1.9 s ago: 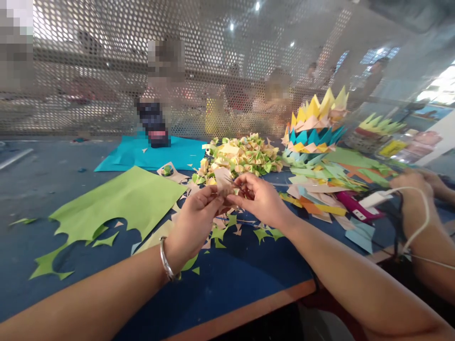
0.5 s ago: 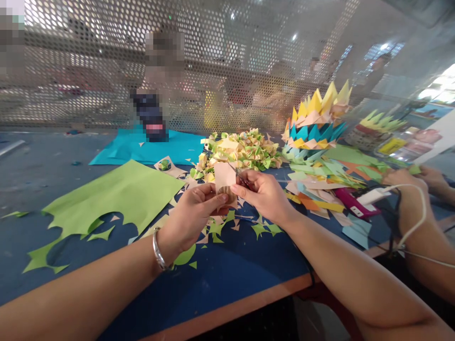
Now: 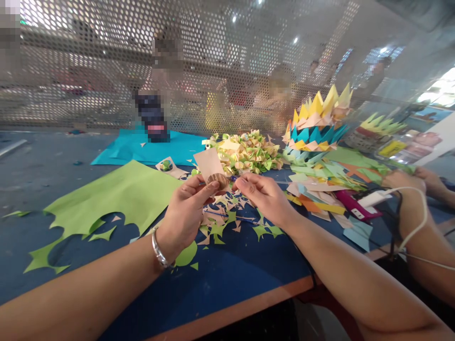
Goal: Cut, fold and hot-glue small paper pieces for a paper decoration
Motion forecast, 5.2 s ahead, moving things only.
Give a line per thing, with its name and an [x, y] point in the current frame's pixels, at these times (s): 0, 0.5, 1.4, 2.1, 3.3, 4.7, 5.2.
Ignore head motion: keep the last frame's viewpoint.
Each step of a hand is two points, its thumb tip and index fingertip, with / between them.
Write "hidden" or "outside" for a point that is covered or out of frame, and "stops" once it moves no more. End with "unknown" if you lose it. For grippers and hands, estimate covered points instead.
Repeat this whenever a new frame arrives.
peach paper piece: [210, 166] [217, 167] [222, 167] [227, 168] [232, 174] [228, 180] [232, 174]
left hand: [222, 182]/[221, 184] [228, 186]/[228, 186] [226, 187]/[226, 192] [227, 188]/[228, 193] [229, 190]/[228, 192] [230, 190]/[221, 189] [226, 182]/[223, 187]
right hand: [235, 182]/[236, 195] [232, 187]/[240, 199] [232, 188]/[246, 203] [233, 189]/[246, 203] [233, 190]/[249, 204] [226, 194]/[234, 194] [237, 182]/[236, 196]

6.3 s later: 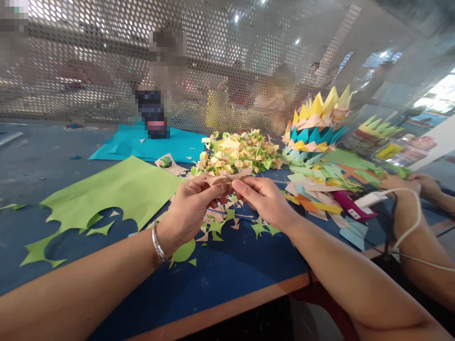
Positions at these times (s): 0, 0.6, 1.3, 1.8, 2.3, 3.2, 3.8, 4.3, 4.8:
peach paper piece: [229, 177] [226, 178] [217, 179] [216, 180] [219, 182] [212, 174] [223, 178] stops
round brown template disc: [222, 184] [220, 183] [216, 185] [215, 188] [219, 187] [214, 175] [222, 185] stops
left hand: [230, 186]/[226, 190] [227, 185]/[225, 191] [227, 190]/[226, 192] [228, 194]/[227, 196] [231, 192]/[227, 194] [220, 177]/[221, 182] [234, 188]/[234, 193] [232, 188]/[228, 199] [233, 187]/[223, 201]
right hand: [232, 183]/[243, 202] [232, 184]/[243, 202] [230, 188]/[252, 203] [230, 190]/[252, 204] [226, 195]/[236, 196] [232, 183]/[238, 198] [232, 185]/[247, 202] [233, 186]/[248, 202] [234, 186]/[255, 201]

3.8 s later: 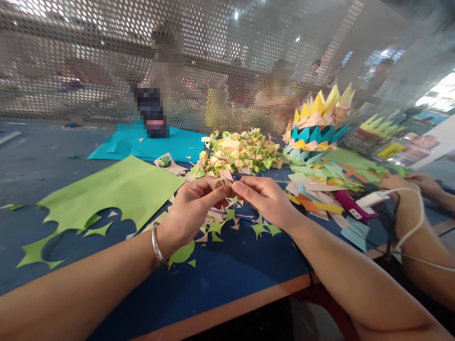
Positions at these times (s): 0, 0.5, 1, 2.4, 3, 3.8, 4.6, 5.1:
peach paper piece: [223, 178] [221, 179] [223, 178] [224, 185] [222, 179] [229, 190] [218, 177] [226, 183]
round brown template disc: [222, 185] [223, 185] [224, 185] [225, 191] [222, 185] [228, 195] [216, 180] [224, 187]
small dark blue snips: [235, 178] [237, 179] [239, 178] [236, 182] [236, 182] [244, 184] [235, 186] [235, 187]
left hand: [233, 188]/[234, 193] [232, 188]/[228, 200] [233, 187]/[222, 202] [236, 196]/[232, 207] [231, 190]/[227, 198] [240, 202]/[232, 208] [223, 181]/[221, 185] [231, 188]/[230, 196]
right hand: [232, 185]/[247, 203] [233, 186]/[249, 203] [234, 186]/[256, 202] [235, 190]/[258, 201] [232, 195]/[253, 200] [231, 199]/[240, 195] [235, 186]/[244, 200] [234, 187]/[247, 203]

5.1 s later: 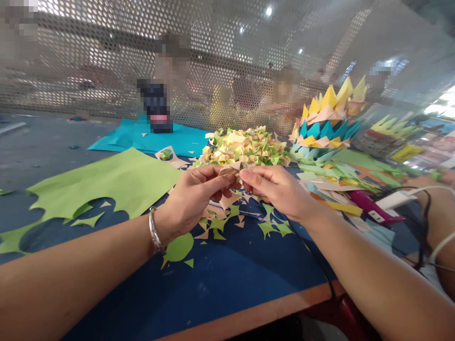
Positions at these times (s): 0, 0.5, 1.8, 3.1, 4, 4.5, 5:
peach paper piece: [230, 169] [232, 173] [230, 172] [228, 175] [227, 179] [226, 182] [223, 184]
round brown template disc: [227, 173] [229, 175] [227, 176] [226, 179] [225, 183] [225, 185] [222, 186]
left hand: [236, 175]/[235, 184] [239, 179]/[237, 189] [237, 180]/[235, 187] [235, 187]/[230, 192] [236, 189]/[233, 193] [235, 191]/[233, 195] [229, 193]/[229, 195]
right hand: [239, 172]/[254, 193] [240, 176]/[255, 195] [239, 177]/[260, 196] [236, 182]/[266, 193] [236, 181]/[264, 195] stops

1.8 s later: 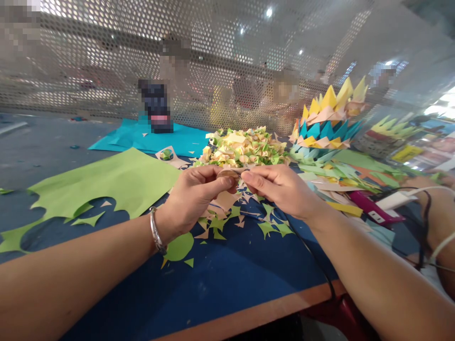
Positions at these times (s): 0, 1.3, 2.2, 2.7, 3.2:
peach paper piece: [230, 172] [228, 175] [227, 179] [227, 182] [223, 184]
round brown template disc: [227, 176] [227, 179] [226, 182] [226, 185] [222, 186]
left hand: [237, 180]/[235, 187] [235, 187]/[230, 192] [237, 189]/[234, 193] [235, 191]/[234, 195] [229, 193]/[230, 194]

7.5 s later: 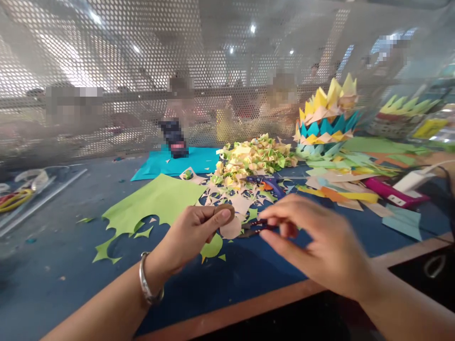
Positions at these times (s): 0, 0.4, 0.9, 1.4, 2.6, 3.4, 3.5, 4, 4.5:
round brown template disc: [224, 212] [226, 215] [212, 221] [212, 216] hidden hidden hidden hidden hidden
green paper circle: [212, 246] [212, 246] [212, 246] [207, 242] [213, 209] [219, 192] [219, 195] stops
left hand: [232, 213]/[225, 233] [239, 216]/[229, 240] [217, 210]/[209, 230] [207, 242]/[216, 228] [220, 203]/[214, 209] [226, 191]/[227, 197] [224, 190]/[227, 201] [229, 199]/[228, 202] [226, 199]/[219, 195]
right hand: [262, 234]/[255, 219] [243, 233]/[238, 236] [249, 230]/[254, 230] [257, 226]/[263, 226] [223, 212]/[223, 216] [229, 195]/[225, 198] [229, 194]/[225, 197] [230, 197]/[228, 195] [227, 198]/[228, 197]

